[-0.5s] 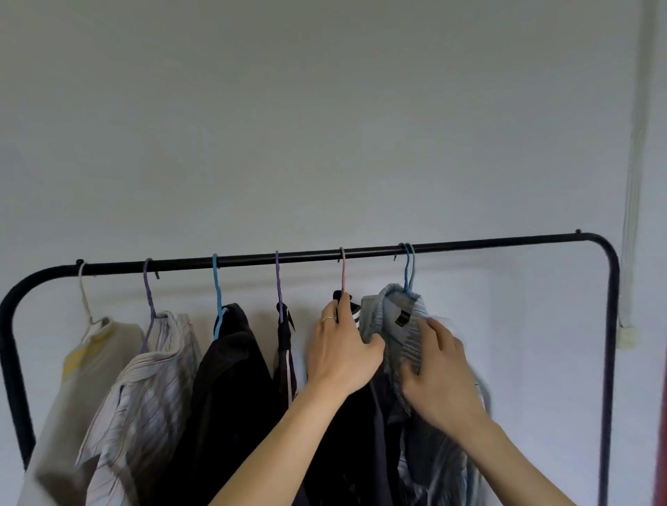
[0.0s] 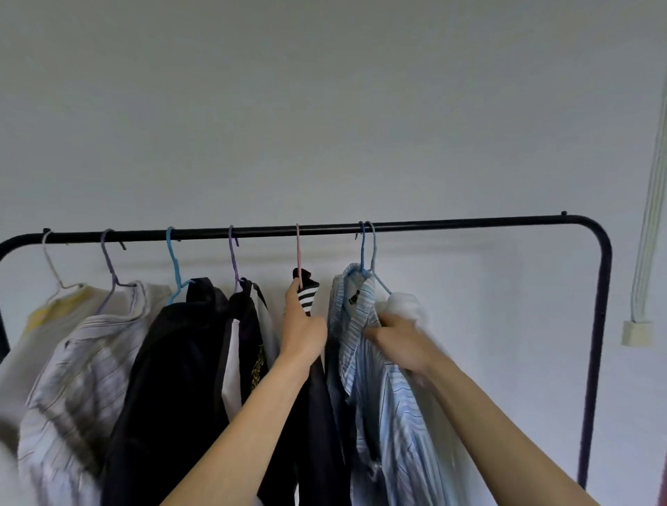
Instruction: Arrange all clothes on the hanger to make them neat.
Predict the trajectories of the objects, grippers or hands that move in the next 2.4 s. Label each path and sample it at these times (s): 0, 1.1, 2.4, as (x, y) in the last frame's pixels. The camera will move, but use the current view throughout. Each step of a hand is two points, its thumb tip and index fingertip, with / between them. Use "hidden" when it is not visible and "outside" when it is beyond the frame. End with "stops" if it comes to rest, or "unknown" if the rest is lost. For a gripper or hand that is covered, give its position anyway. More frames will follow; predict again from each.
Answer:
blue striped shirt on blue hanger: (380, 396) (355, 391) (356, 398)
black jacket with white stripes on pink hanger: (311, 407) (294, 408) (301, 372)
left hand: (312, 324)/(300, 276) (303, 323)/(302, 277) (356, 325)/(338, 281)
right hand: (368, 331)/(359, 337) (355, 339)/(335, 320) (439, 343)/(427, 293)

